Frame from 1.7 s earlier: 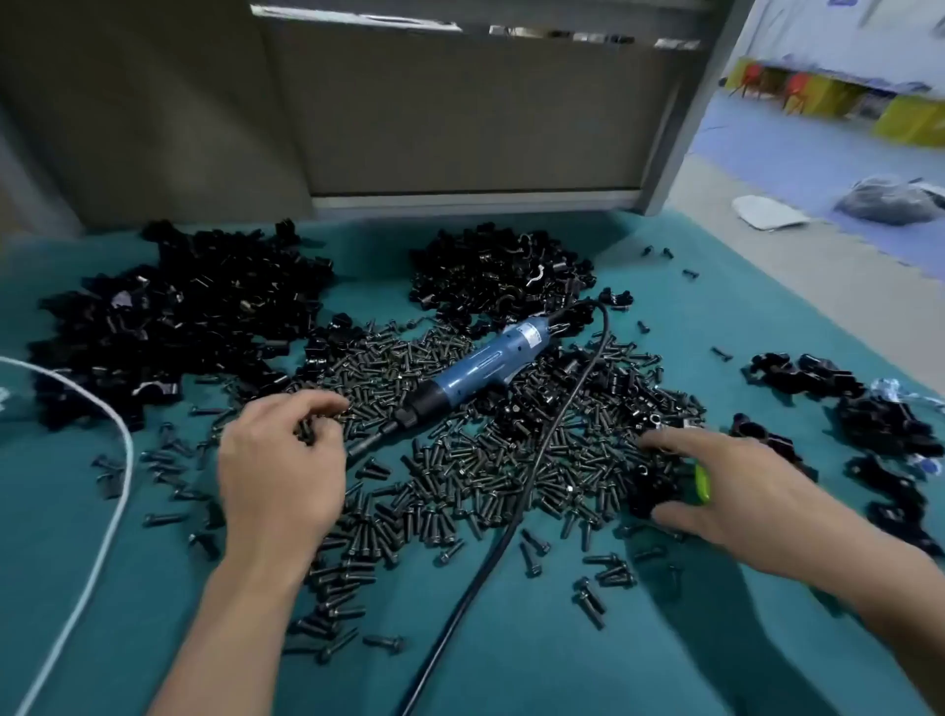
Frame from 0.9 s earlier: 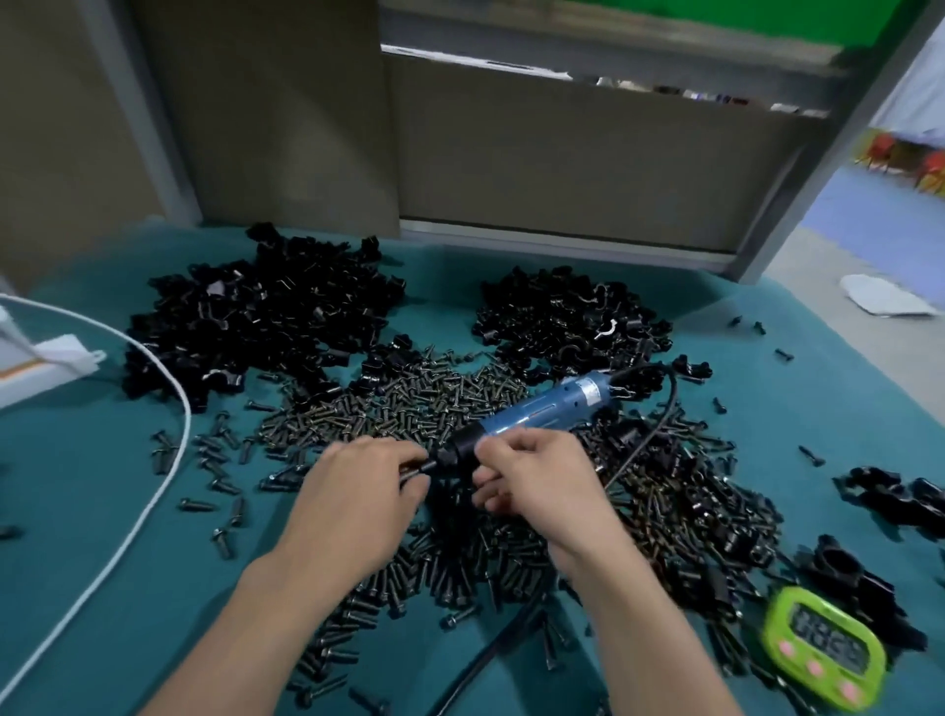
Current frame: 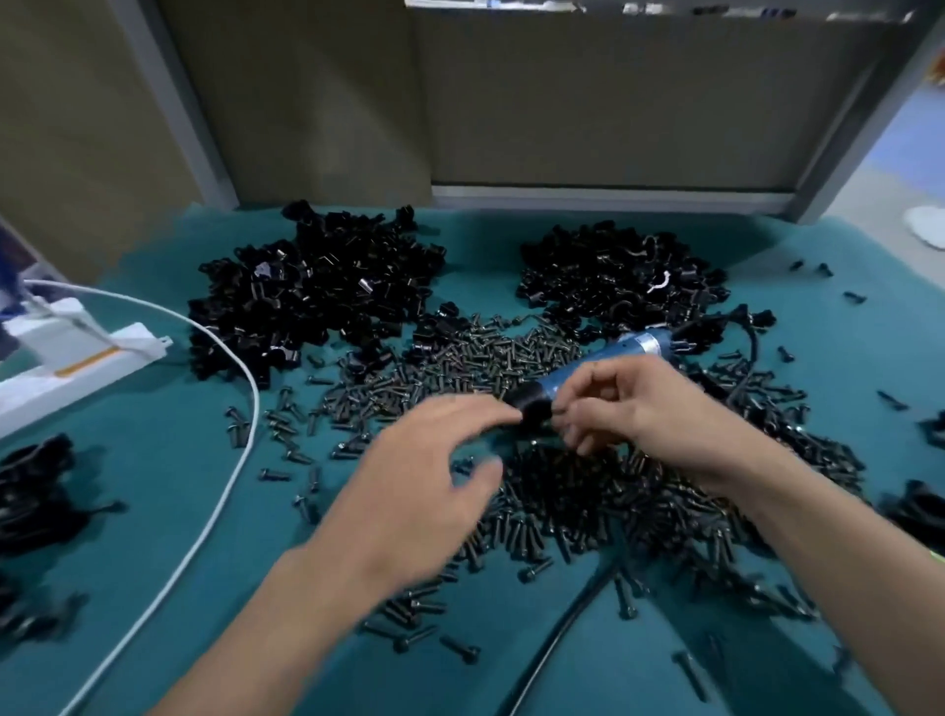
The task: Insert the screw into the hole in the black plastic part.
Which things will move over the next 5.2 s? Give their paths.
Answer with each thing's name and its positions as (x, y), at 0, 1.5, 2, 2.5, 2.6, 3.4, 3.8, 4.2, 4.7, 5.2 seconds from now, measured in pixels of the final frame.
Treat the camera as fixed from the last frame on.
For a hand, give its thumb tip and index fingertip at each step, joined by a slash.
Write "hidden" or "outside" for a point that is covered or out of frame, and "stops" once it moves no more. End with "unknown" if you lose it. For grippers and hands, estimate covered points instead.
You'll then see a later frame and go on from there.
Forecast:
black plastic clamp body: hidden hidden hidden hidden hidden hidden (419, 343) (481, 392) (511, 409) (540, 415)
left hand: (497, 459)/(518, 407) outside (566, 535)/(561, 448) (355, 366)/(348, 322) (356, 357)/(345, 307) (362, 326)/(363, 303) (435, 352)/(449, 343) (499, 399)/(511, 380) (488, 433)/(520, 373) (540, 412)/(553, 389)
right hand: (566, 418)/(561, 425) outside/(831, 640) (622, 507)/(657, 446) (695, 446)/(674, 447) (612, 400)/(599, 398) (503, 405)/(474, 400) (478, 371)/(472, 343) (507, 402)/(498, 378) (511, 438)/(528, 367) (519, 432)/(542, 350)

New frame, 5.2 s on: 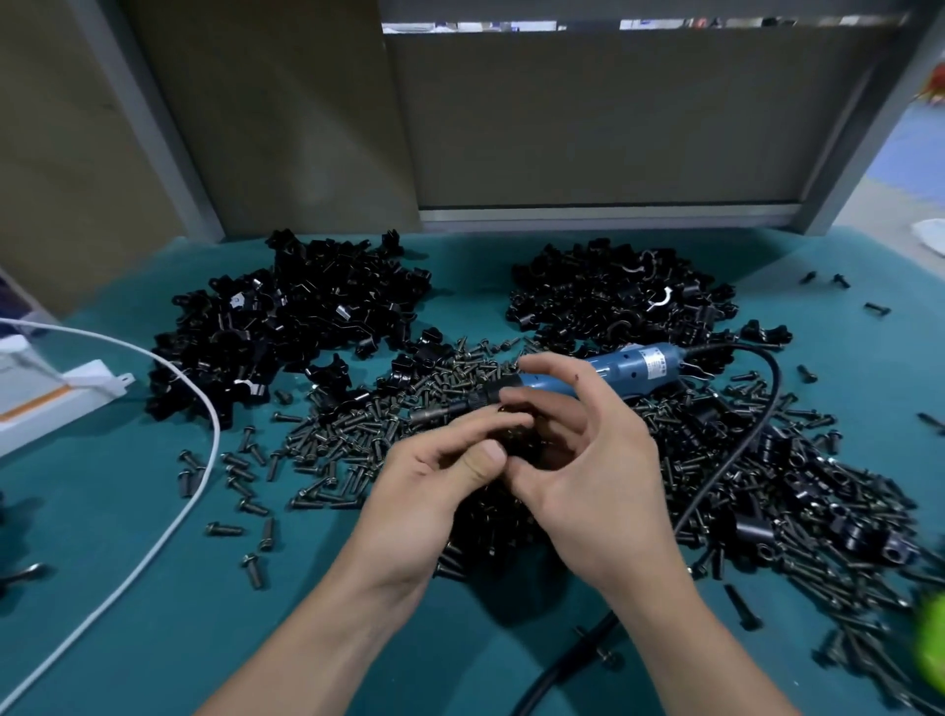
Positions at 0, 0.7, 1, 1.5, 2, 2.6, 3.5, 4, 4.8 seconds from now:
black plastic clamp body: (517, 444) (473, 431) (472, 444) (430, 414) (447, 437) (467, 471) (455, 457) (446, 459) (490, 426)
small black plastic clamp half: hidden hidden hidden hidden (538, 345) (488, 449) (481, 451) (467, 454) (507, 424)
left hand: (517, 440)/(531, 413) (508, 449)/(518, 396) (480, 429)/(506, 417) (425, 401)/(459, 404) (478, 442)/(482, 458) (539, 515)/(513, 513) (454, 536)/(514, 446) (447, 520)/(457, 461) (504, 435)/(505, 408)
right hand: (496, 464)/(516, 369) (493, 429)/(527, 433) (580, 358)/(577, 399) (598, 325)/(594, 318) (531, 365)/(539, 331) (488, 481)/(476, 417) (479, 472)/(469, 422) (465, 483)/(458, 426) (486, 459)/(504, 405)

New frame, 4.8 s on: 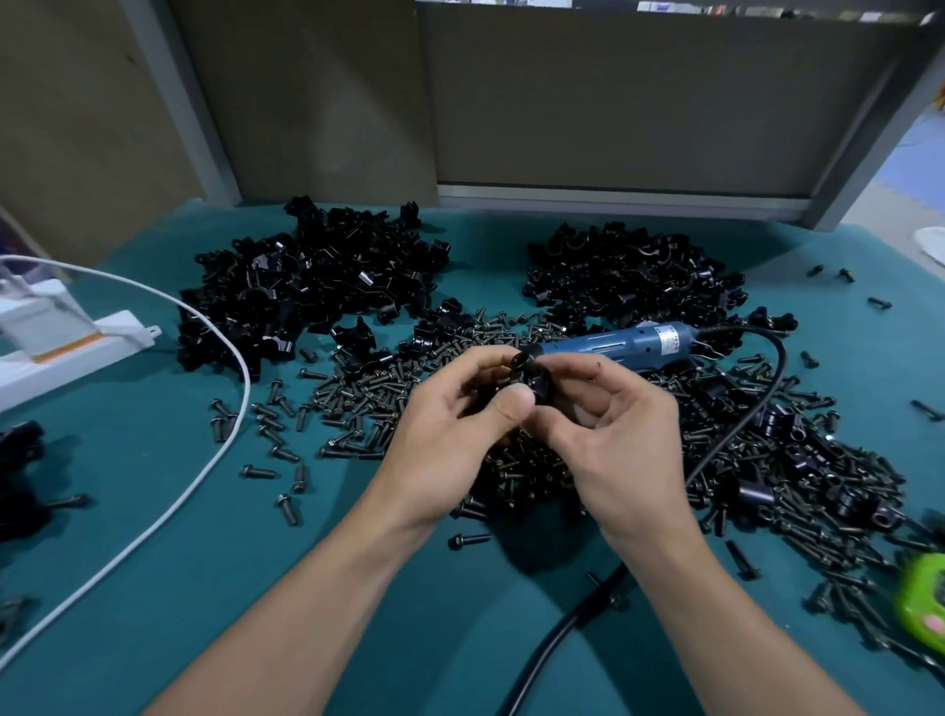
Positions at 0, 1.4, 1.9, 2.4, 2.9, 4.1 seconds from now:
black plastic clamp body: (520, 384) (392, 358) (430, 375) (454, 384) (494, 401) (492, 411)
small black plastic clamp half: (536, 382) (406, 353) (444, 371) (467, 379) (507, 391) (509, 401)
dark metal screw: hidden hidden hidden (600, 387) (531, 400) (528, 396)
left hand: (533, 392)/(534, 368) (397, 336)/(408, 340) (434, 349)/(447, 357) (455, 364)/(457, 356) (520, 413)/(513, 374) (516, 426)/(513, 375)
right hand: (514, 414)/(535, 364) (483, 495)/(473, 499) (486, 481)/(458, 468) (602, 388)/(605, 370) (538, 416)/(542, 399) (536, 388)/(544, 437)

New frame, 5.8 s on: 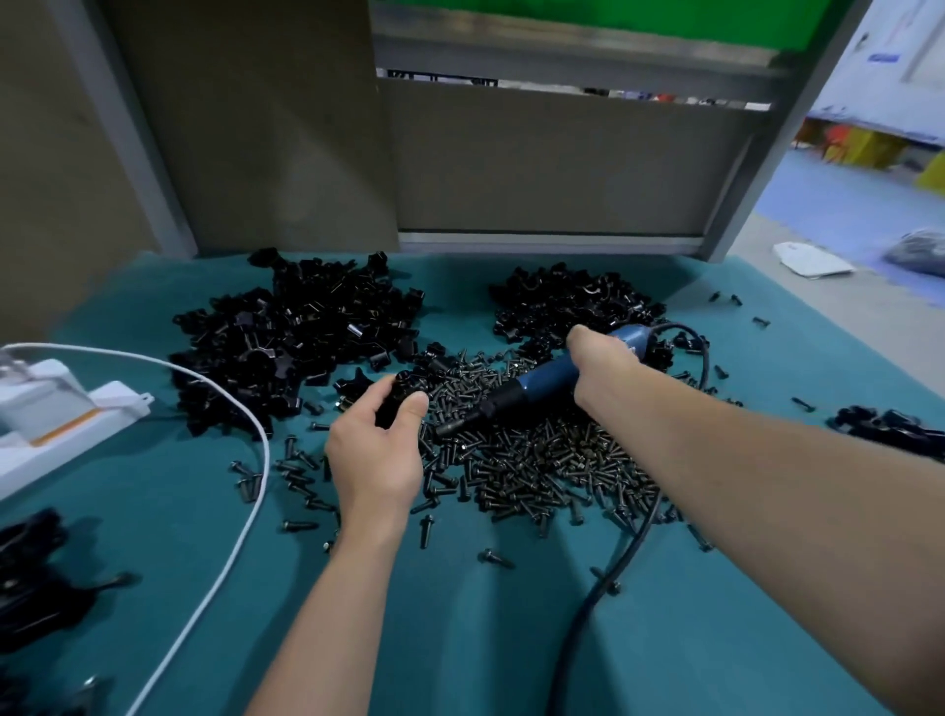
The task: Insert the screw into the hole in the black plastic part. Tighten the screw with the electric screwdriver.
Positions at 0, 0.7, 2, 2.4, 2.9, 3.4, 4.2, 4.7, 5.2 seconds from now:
blue electric screwdriver: (558, 375) (633, 326) (694, 417) (693, 417) (681, 416) (677, 415) (672, 415) (673, 414) (679, 404)
black plastic clamp body: (394, 402) (459, 429) (506, 460) (507, 459) (503, 459) (516, 466) (510, 468) stops
small black plastic clamp half: (403, 390) (471, 419) (523, 449) (524, 449) (519, 448) (527, 456) (519, 460) (518, 462) (515, 467)
dark metal screw: hidden hidden (539, 454) (539, 451) (530, 451) (536, 454) (526, 460) (523, 463) (514, 466)
left hand: (413, 386)/(379, 365) (485, 422)/(458, 391) (528, 468)/(512, 429) (532, 467)/(513, 431) (526, 466)/(506, 426) (547, 471)/(547, 433) (535, 486)/(540, 462) (538, 490)/(536, 468) (536, 488)/(516, 499)
right hand: (577, 336)/(584, 355) (599, 347)/(606, 328) (679, 379)/(691, 388) (676, 379)/(689, 390) (665, 380)/(676, 391) (661, 378)/(674, 386) (655, 379)/(666, 386) (653, 378)/(665, 387) (659, 372)/(669, 377)

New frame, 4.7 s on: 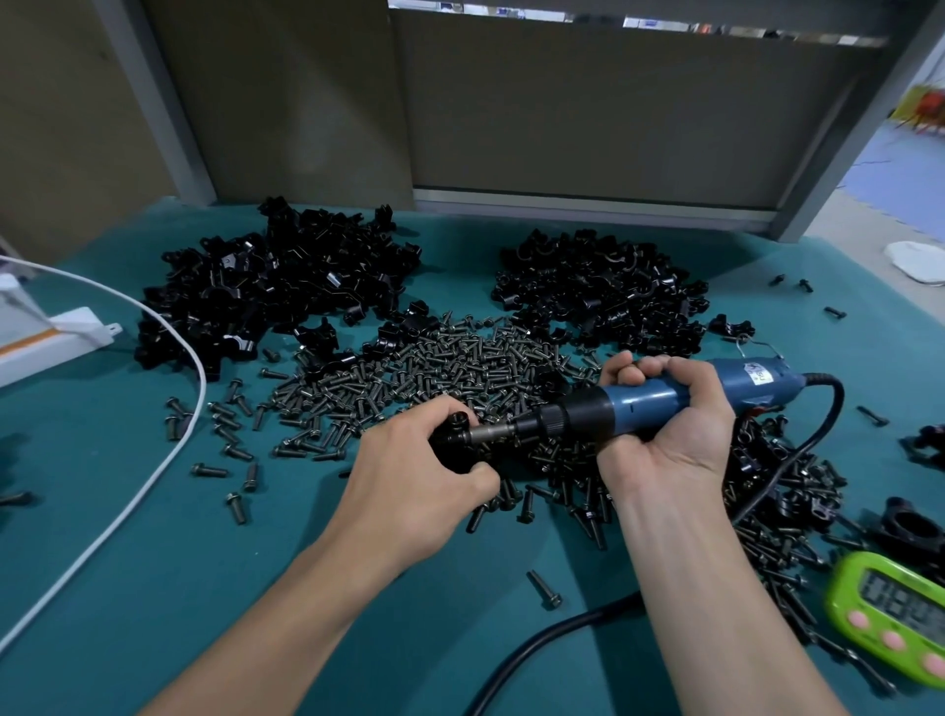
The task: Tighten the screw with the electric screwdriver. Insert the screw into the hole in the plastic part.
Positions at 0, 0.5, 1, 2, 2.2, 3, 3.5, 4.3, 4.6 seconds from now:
blue electric screwdriver: (664, 399) (668, 384) (683, 387) (590, 369) stops
black plastic clamp body: (453, 441) (457, 446) (433, 425) (410, 405) (406, 402) (422, 401) (457, 417) (463, 421) (468, 422)
small black plastic clamp half: (462, 434) (462, 440) (442, 422) (421, 401) (417, 398) (433, 397) (471, 414) (478, 415) (483, 416)
dark metal screw: hidden hidden hidden (574, 476) (580, 480) (573, 417) (530, 414) (499, 416) (509, 416)
left hand: (482, 470)/(481, 444) (483, 468)/(456, 477) (468, 454)/(459, 444) (446, 437)/(446, 397) (442, 427)/(443, 398) (447, 415)/(454, 397) (490, 453)/(491, 405) (500, 459)/(499, 411) (502, 460)/(507, 410)
right hand: (649, 353)/(662, 365) (654, 344)/(664, 351) (678, 340)/(674, 329) (603, 450)/(588, 457) (586, 496)/(580, 477) (569, 410)/(578, 414) (524, 409)/(536, 429) (500, 415)/(514, 436) (521, 405)/(526, 439)

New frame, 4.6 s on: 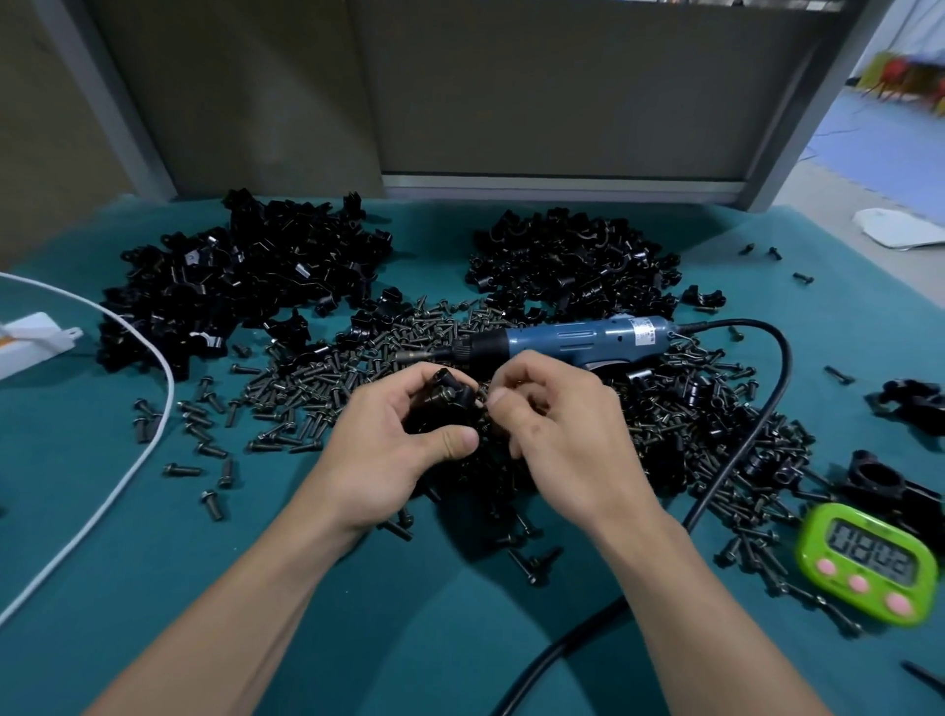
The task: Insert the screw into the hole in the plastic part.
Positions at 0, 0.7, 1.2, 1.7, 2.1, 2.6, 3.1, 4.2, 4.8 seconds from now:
black plastic clamp body: (443, 404) (444, 413) (447, 420) (444, 434) (445, 439) (439, 443) (424, 427) (421, 410) (411, 393)
small black plastic clamp half: (458, 397) (461, 407) (465, 415) (462, 432) (464, 434) (461, 439) hidden (439, 408) (429, 388)
dark metal screw: (483, 396) (481, 403) (482, 400) (470, 406) (471, 413) (478, 434) (468, 420) (505, 419) hidden
left hand: (479, 440)/(480, 390) (475, 447)/(482, 400) (483, 448)/(485, 396) (476, 472)/(477, 432) (474, 471)/(459, 424) (474, 469)/(463, 449) (457, 423)/(441, 458) (474, 447)/(453, 389) (457, 413)/(442, 386)
right hand: (495, 384)/(501, 417) (488, 393)/(492, 434) (488, 388)/(487, 429) (476, 403)/(482, 435) (472, 408)/(477, 444) (474, 433)/(476, 475) (464, 436)/(466, 438) (511, 436)/(511, 407) (547, 614)/(529, 564)

